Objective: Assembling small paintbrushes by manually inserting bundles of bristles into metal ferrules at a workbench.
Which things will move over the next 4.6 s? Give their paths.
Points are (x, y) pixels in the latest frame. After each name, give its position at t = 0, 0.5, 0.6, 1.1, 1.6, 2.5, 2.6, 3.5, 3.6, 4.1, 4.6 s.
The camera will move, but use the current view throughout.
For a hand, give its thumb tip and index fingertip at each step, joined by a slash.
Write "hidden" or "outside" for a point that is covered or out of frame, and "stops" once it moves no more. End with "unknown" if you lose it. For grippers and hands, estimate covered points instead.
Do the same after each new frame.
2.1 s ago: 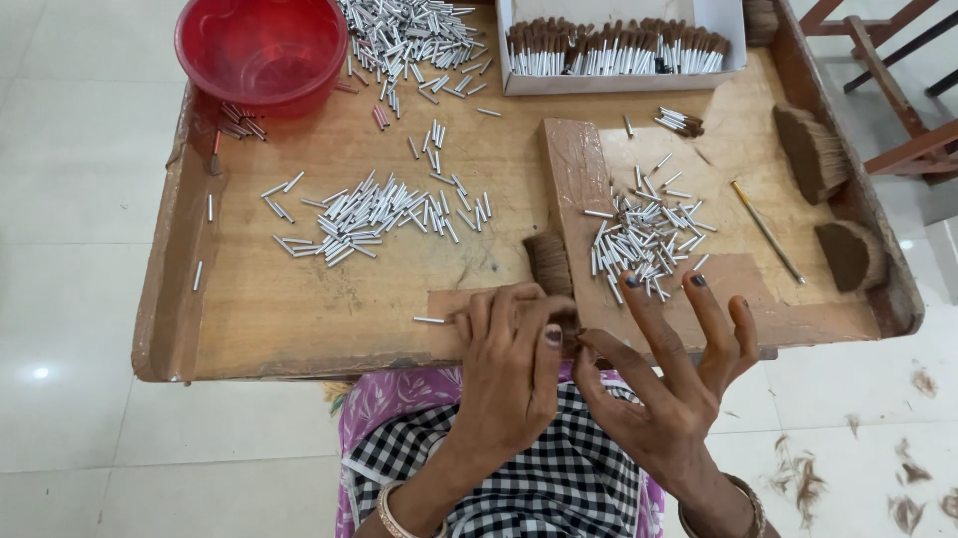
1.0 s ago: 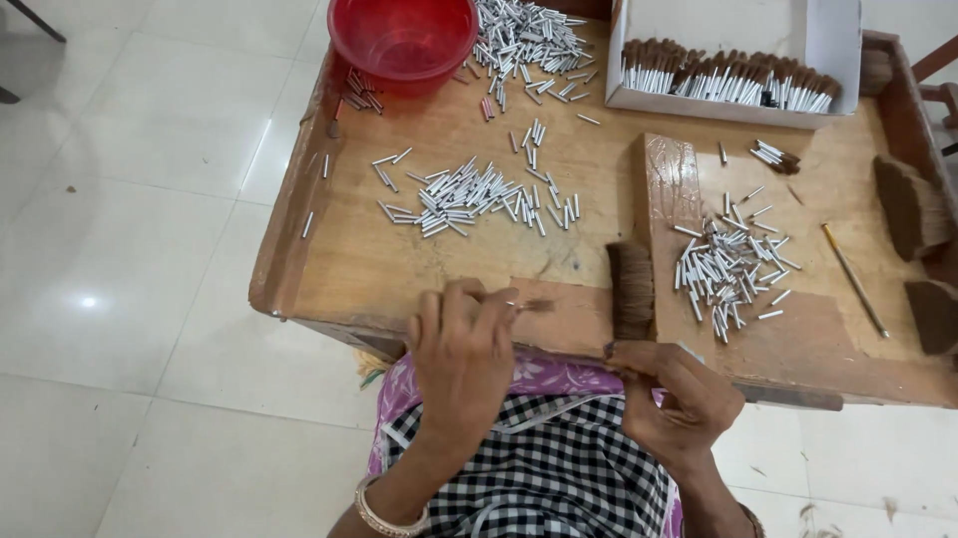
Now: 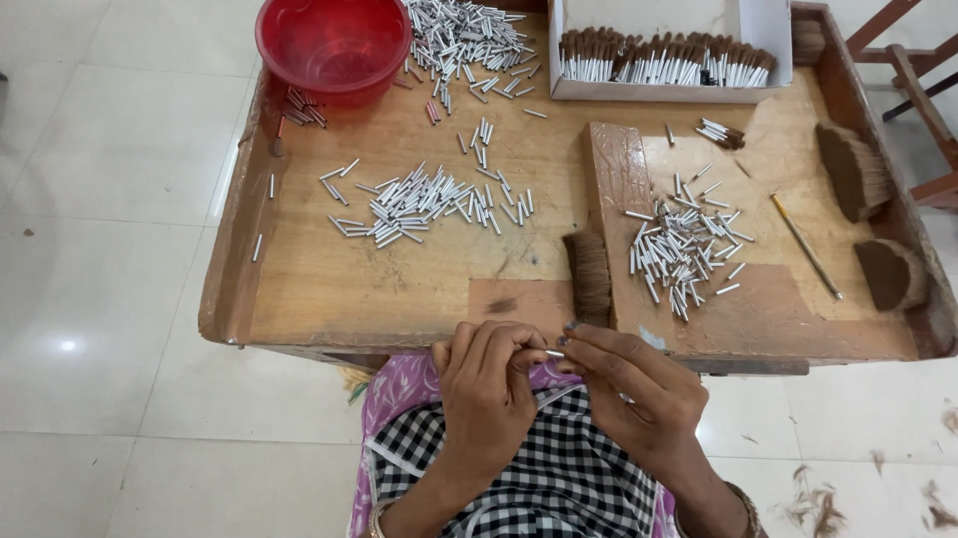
silver metal ferrule: (554, 354) (539, 346) (547, 349) (550, 352) (579, 376) hidden hidden hidden hidden hidden hidden
left hand: (535, 345)/(535, 347) (526, 345)/(527, 342) (522, 343)/(522, 343) (529, 346)/(531, 346) (551, 365)/(559, 367) (592, 318)/(591, 297) (595, 320)/(594, 303) (575, 363)/(572, 357) (560, 355)/(553, 349) (481, 301)/(478, 295) (496, 360)/(467, 305)
right hand: (578, 357)/(571, 340) (564, 363)/(554, 343) (575, 355)/(565, 321) (568, 349)/(575, 338) (607, 380)/(601, 368) (607, 322)/(611, 310) (611, 326)/(618, 318) (619, 356)/(606, 352) (593, 361)/(591, 338) (550, 323)/(522, 284) (522, 327)/(524, 268)

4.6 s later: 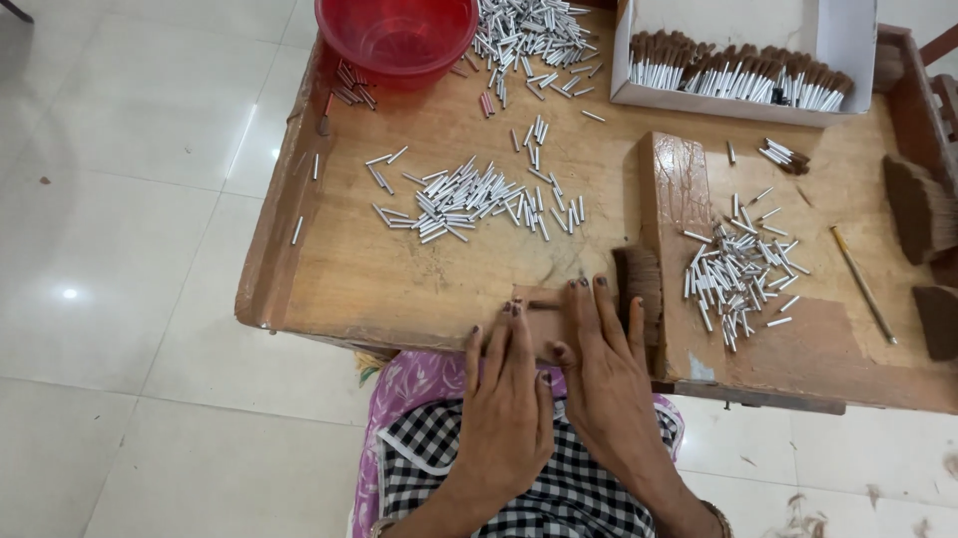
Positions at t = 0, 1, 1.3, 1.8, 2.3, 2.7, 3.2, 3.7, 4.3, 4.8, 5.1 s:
silver metal ferrule: hidden hidden hidden hidden (555, 347) (592, 383) (582, 378) (592, 384) hidden hidden hidden
wisp of brown bristles: (543, 305) (560, 342) (583, 360) (582, 357) (573, 350) (599, 382) hidden hidden hidden hidden hidden
left hand: (540, 377)/(515, 317) (559, 342)/(550, 348) (568, 363)/(569, 358) (538, 334)/(538, 321) (539, 333)/(533, 337) (573, 381)/(576, 379) (560, 368)/(559, 366) (564, 372)/(567, 373) (638, 407)/(629, 341) (642, 347)/(643, 324) (660, 350)/(666, 324)
right hand: (570, 346)/(579, 285) (585, 338)/(585, 323) (611, 360)/(601, 355) (608, 356)/(595, 351) (596, 362)/(591, 359) (620, 373)/(618, 375) (610, 389)/(605, 372) (621, 392)/(616, 364) (676, 367)/(686, 349) (653, 349)/(665, 337) (682, 375)/(694, 362)

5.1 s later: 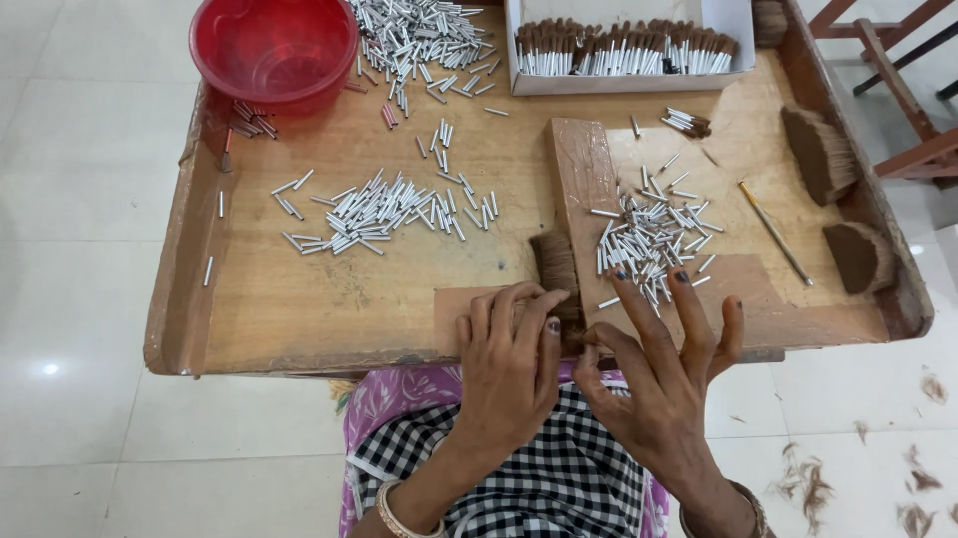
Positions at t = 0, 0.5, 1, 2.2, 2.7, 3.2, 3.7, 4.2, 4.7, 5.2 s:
silver metal ferrule: hidden hidden hidden (505, 372) (492, 366) (524, 387) hidden hidden hidden hidden
tuft of brown bristles: (582, 338) (559, 364) (523, 354) (513, 374) hidden hidden hidden hidden hidden hidden
tuft of brown bristles: hidden hidden hidden hidden hidden hidden hidden (564, 327) (562, 363) (507, 370)
left hand: (557, 326)/(559, 299) (542, 365)/(543, 357) (491, 352)/(491, 343) (489, 363)/(487, 367) (484, 364)/(480, 365) (504, 379)/(506, 383) (548, 380)/(523, 323) (555, 333)/(551, 319) (546, 358)/(543, 349) (502, 374)/(496, 363)
right hand: (589, 346)/(595, 331) (587, 358)/(576, 350) (555, 352)/(532, 350) (542, 371)/(525, 360) (525, 378)/(505, 360) (556, 381)/(541, 383) (560, 332)/(564, 319) (570, 335)/(575, 325) (567, 373)/(579, 331) (541, 369)/(516, 356)

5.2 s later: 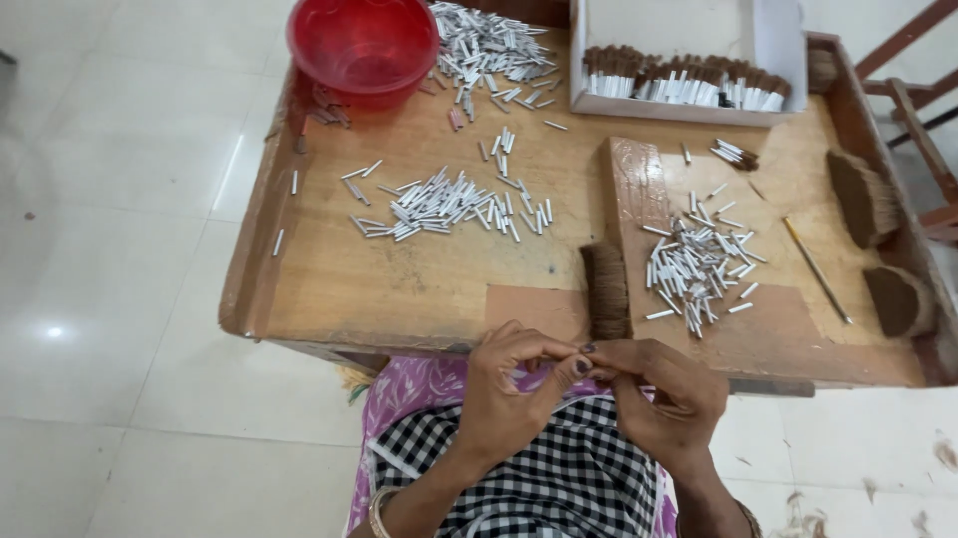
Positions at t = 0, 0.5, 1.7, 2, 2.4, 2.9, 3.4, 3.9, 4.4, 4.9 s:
silver metal ferrule: hidden (432, 251) (592, 359) (582, 358) (585, 362) (587, 367) (590, 372) (611, 372) (631, 371) hidden
tuft of brown bristles: (585, 359) (578, 350) (605, 363) hidden hidden hidden hidden hidden hidden hidden
left hand: (580, 362)/(573, 351) (415, 255)/(411, 254) (575, 348)/(571, 345) (569, 344)/(564, 344) (565, 351)/(565, 350) (566, 359)/(567, 358) (572, 366)/(577, 365) (569, 369)/(586, 367) (603, 373)/(611, 372) (606, 357)/(607, 303)
right hand: (617, 363)/(600, 345) (614, 355)/(592, 343) (617, 367)/(614, 339) (614, 366)/(604, 346) (594, 350)/(592, 345) (598, 358)/(596, 357) (612, 368)/(609, 369) (620, 379)/(615, 375) (665, 368)/(653, 372) (625, 338)/(634, 329)

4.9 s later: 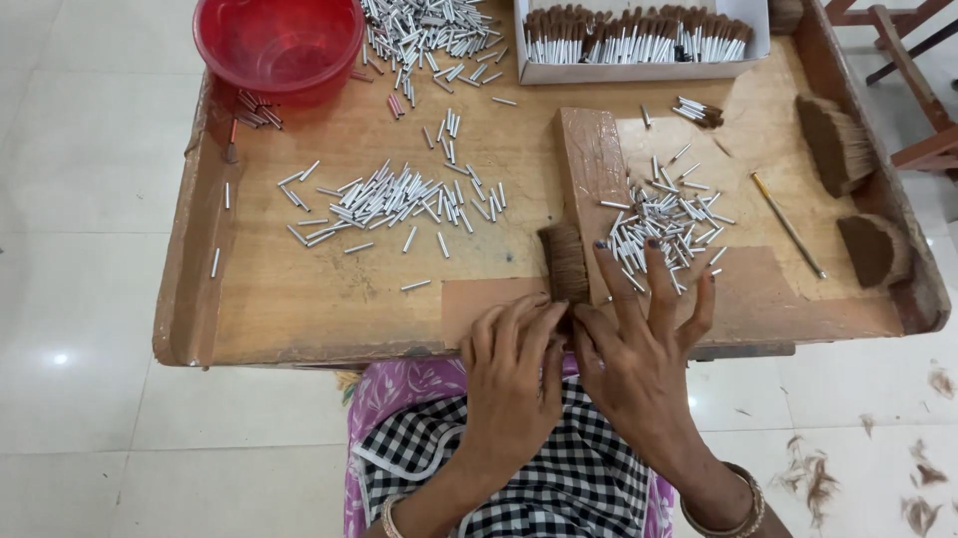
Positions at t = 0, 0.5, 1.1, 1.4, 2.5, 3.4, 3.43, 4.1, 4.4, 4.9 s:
silver metal ferrule: (415, 284) (415, 284) (415, 284) (415, 284) (524, 364) hidden hidden hidden hidden (557, 382)
tuft of brown bristles: hidden (590, 343) (577, 368) (537, 367) (530, 371) hidden hidden hidden hidden hidden
left hand: (556, 350)/(549, 295) (564, 337)/(566, 314) (562, 370)/(561, 359) (533, 370)/(525, 361) (509, 358)/(505, 364) (492, 366)/(491, 360) (491, 368)/(492, 362) (485, 393)/(502, 370) (501, 385)/(520, 369) (524, 389)/(541, 383)
right hand: (576, 326)/(584, 316) (606, 349)/(616, 344) (604, 365)/(591, 350) (567, 363)/(553, 354) (559, 365)/(544, 360) (516, 358)/(512, 355) (517, 361)/(513, 357) (551, 378)/(538, 372) (566, 381)/(556, 378) (591, 380)/(579, 384)

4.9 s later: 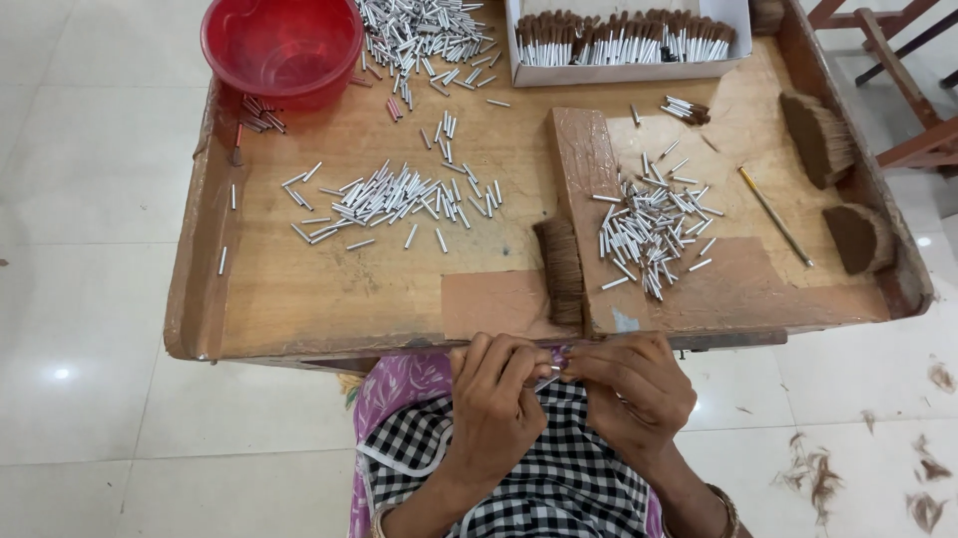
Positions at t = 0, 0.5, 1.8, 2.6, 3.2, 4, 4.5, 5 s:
silver metal ferrule: hidden hidden hidden (501, 294) (550, 348) (544, 344) (562, 358) hidden
tuft of brown bristles: hidden hidden (570, 348) (546, 327) (562, 352) (555, 347) hidden hidden
left hand: (523, 372)/(540, 365) (566, 365)/(537, 299) (554, 347)/(558, 342) (492, 292)/(484, 291) (529, 343)/(529, 342) (524, 332)/(520, 340) (546, 352)/(542, 350) (550, 351)/(530, 286)
right hand: (588, 361)/(576, 363) (574, 328)/(579, 310) (612, 339)/(595, 336) (570, 335)/(560, 327) (586, 343)/(574, 338) (573, 340)/(567, 316) (595, 358)/(583, 351) (573, 316)/(578, 303)

